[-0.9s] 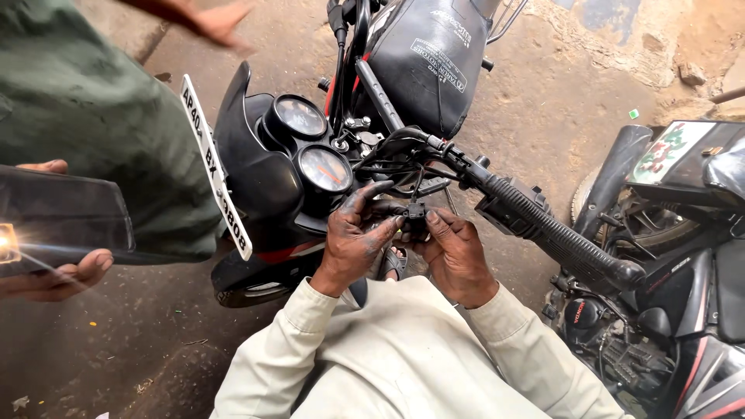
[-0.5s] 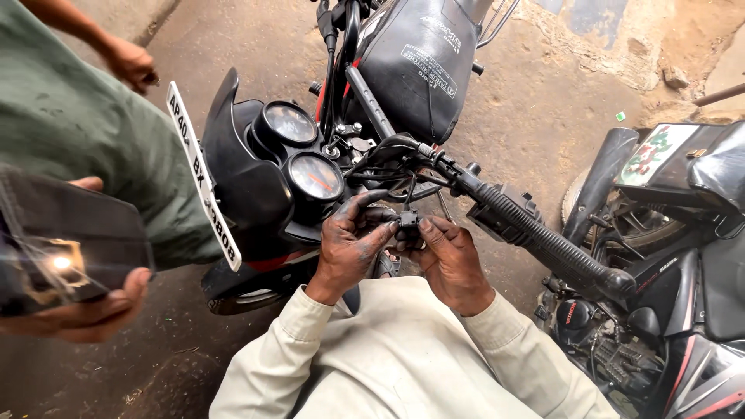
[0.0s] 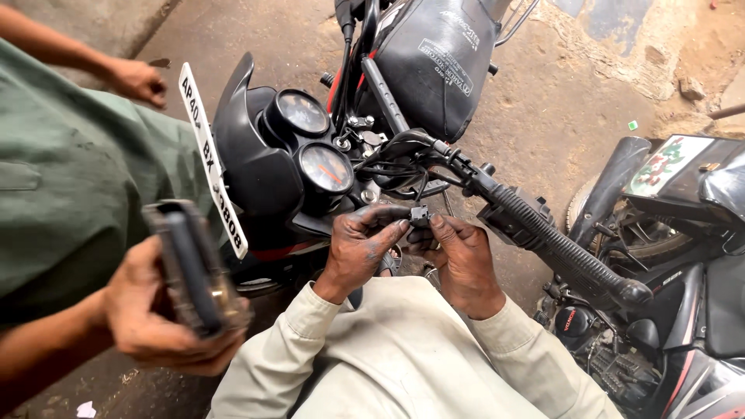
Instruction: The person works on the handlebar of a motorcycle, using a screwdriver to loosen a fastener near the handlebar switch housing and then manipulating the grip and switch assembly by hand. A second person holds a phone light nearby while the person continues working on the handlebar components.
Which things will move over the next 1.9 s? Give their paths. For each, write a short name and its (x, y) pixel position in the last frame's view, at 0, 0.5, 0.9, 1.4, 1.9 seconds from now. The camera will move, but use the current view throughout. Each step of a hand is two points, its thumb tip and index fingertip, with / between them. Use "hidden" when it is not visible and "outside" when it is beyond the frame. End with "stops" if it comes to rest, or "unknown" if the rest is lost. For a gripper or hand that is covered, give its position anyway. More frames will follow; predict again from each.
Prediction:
small black wired switch: (419, 218) (407, 214) (401, 210) (400, 213) (398, 217)
left hand: (403, 226)/(410, 210) (405, 226)/(408, 198) (400, 227)/(404, 203) (397, 223)/(400, 202) (384, 221)/(401, 215)
right hand: (437, 221)/(417, 222) (424, 221)/(410, 221) (412, 223)/(411, 208) (414, 221)/(408, 212) (411, 216)/(411, 206)

